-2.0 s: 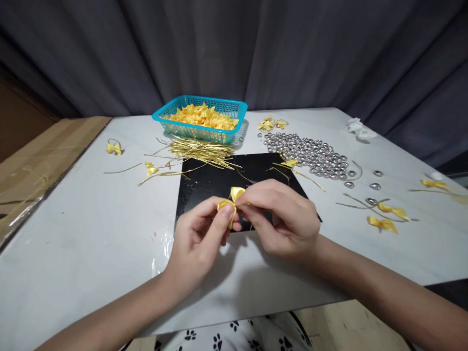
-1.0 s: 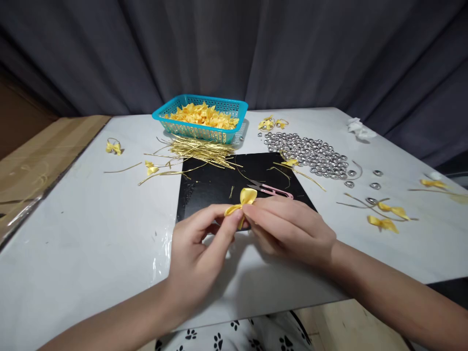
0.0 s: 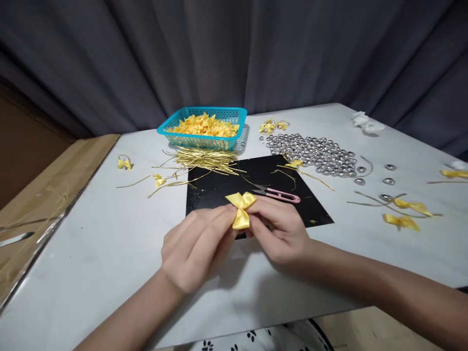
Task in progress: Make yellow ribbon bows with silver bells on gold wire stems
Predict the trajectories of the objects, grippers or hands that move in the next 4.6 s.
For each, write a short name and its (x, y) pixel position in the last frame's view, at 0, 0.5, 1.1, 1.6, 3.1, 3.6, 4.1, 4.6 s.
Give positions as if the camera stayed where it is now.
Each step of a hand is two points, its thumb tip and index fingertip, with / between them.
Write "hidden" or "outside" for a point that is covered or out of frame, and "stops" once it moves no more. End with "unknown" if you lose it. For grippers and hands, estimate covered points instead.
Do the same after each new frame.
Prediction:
yellow ribbon bow: (241, 209) (240, 213) (244, 216) (243, 226) (240, 203) (238, 205) (238, 209) (238, 210)
gold wire strand: hidden hidden hidden hidden hidden (254, 233) (262, 239) (266, 244)
left hand: (230, 223)/(241, 214) (229, 235)/(252, 222) (237, 240)/(254, 232) (236, 242)/(251, 238) (235, 213)/(242, 219) (235, 209)/(237, 224) (238, 212)/(237, 234) (239, 212)/(237, 234)
right hand: (248, 214)/(246, 232) (248, 218)/(246, 235) (251, 218)/(241, 228) (250, 226)/(243, 238) (244, 214)/(243, 215) (248, 212)/(242, 212) (251, 210)/(247, 213) (251, 212)/(245, 215)

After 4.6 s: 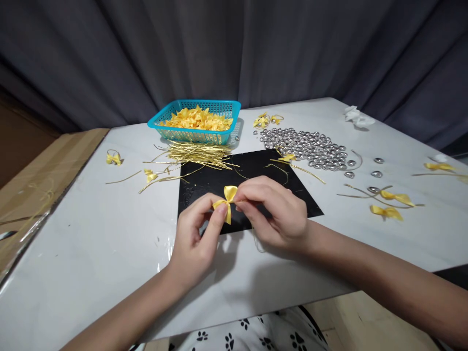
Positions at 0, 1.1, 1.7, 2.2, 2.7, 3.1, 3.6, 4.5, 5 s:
yellow ribbon bow: (227, 202) (235, 206) (235, 211) (235, 213) (231, 209) (226, 200) (235, 203) (228, 196) (234, 198)
gold wire strand: (254, 235) hidden hidden hidden hidden (232, 228) (233, 227) (232, 226) (236, 220)
left hand: (228, 204)/(227, 226) (225, 223)/(234, 216) (225, 229)/(239, 222) (224, 230)/(239, 224) (222, 223)/(236, 219) (224, 214)/(236, 210) (229, 217)/(240, 211) (225, 214)/(237, 206) (226, 206)/(238, 202)
right hand: (240, 203)/(233, 207) (241, 215)/(238, 215) (244, 213)/(235, 220) (243, 214)/(234, 220) (237, 214)/(231, 220) (237, 204)/(230, 199) (234, 192)/(236, 199) (233, 193)/(226, 184) (236, 191)/(230, 202)

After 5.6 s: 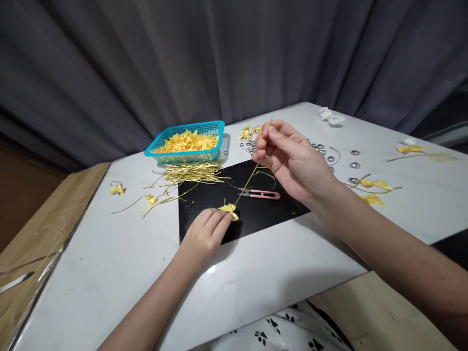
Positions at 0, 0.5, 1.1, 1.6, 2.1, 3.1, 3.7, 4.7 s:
yellow ribbon bow: (230, 211) (231, 212) (220, 235) stops
gold wire strand: (247, 182) (253, 183) (236, 204) (231, 222) (235, 213) (233, 213) (224, 226) (227, 216)
small silver bell: hidden hidden hidden hidden hidden hidden (211, 202) (223, 187)
left hand: (227, 224)/(235, 218) (225, 220)/(229, 217) (226, 217)/(221, 204) (218, 194)/(219, 194) (205, 195)/(209, 196) (225, 199)/(229, 205) (197, 198)/(203, 199) (224, 203)/(225, 204)
right hand: (263, 125)/(266, 137) (292, 104)/(289, 118) (234, 171)/(232, 179) (224, 197)/(229, 198) unknown

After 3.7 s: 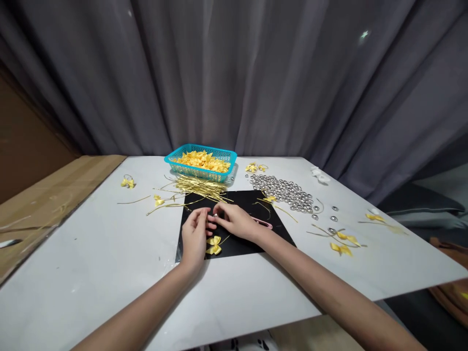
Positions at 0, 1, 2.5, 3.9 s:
small silver bell: (216, 215) (230, 206) (224, 216) (229, 221)
left hand: (209, 209)/(210, 211) (229, 219)/(228, 220) (225, 215)/(222, 212) (229, 218)/(232, 225)
right hand: (214, 218)/(215, 217) (231, 206)/(227, 202) (223, 218)/(224, 212) (229, 209)/(228, 217)

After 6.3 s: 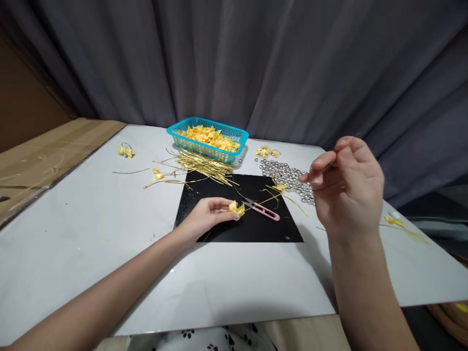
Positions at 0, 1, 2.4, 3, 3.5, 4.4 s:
yellow ribbon bow: (237, 209) (223, 201) (231, 208) (238, 218) (238, 208) (238, 210)
gold wire strand: (269, 199) (257, 200) (267, 199) (258, 208) (248, 213) (247, 220)
small silver bell: hidden (223, 205) hidden (237, 223) stops
left hand: (240, 217)/(238, 207) (235, 210)/(228, 201) (230, 208)/(230, 207) (236, 219)/(236, 215) (237, 210)/(233, 207) (237, 207)/(233, 208)
right hand: (341, 147)/(333, 152) (275, 163)/(276, 167) (303, 158)/(304, 159) (276, 151)/(275, 150) (255, 200)/(247, 197) (258, 212)/(244, 208)

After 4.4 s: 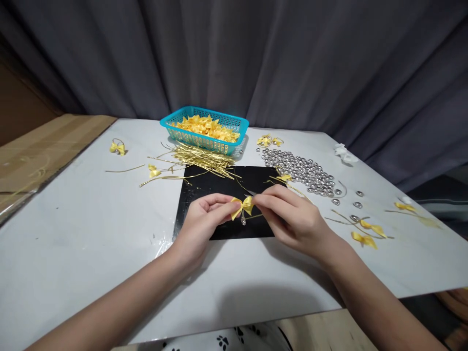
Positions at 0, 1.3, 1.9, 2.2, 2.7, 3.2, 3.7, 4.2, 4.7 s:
right hand: (264, 207)/(249, 203) (262, 207)/(248, 205) (260, 207)/(248, 205) (260, 207)/(247, 205) (259, 207)/(247, 206) (260, 207)/(247, 206) (259, 207)/(247, 209) (255, 211)/(245, 209) (254, 212)/(244, 210)

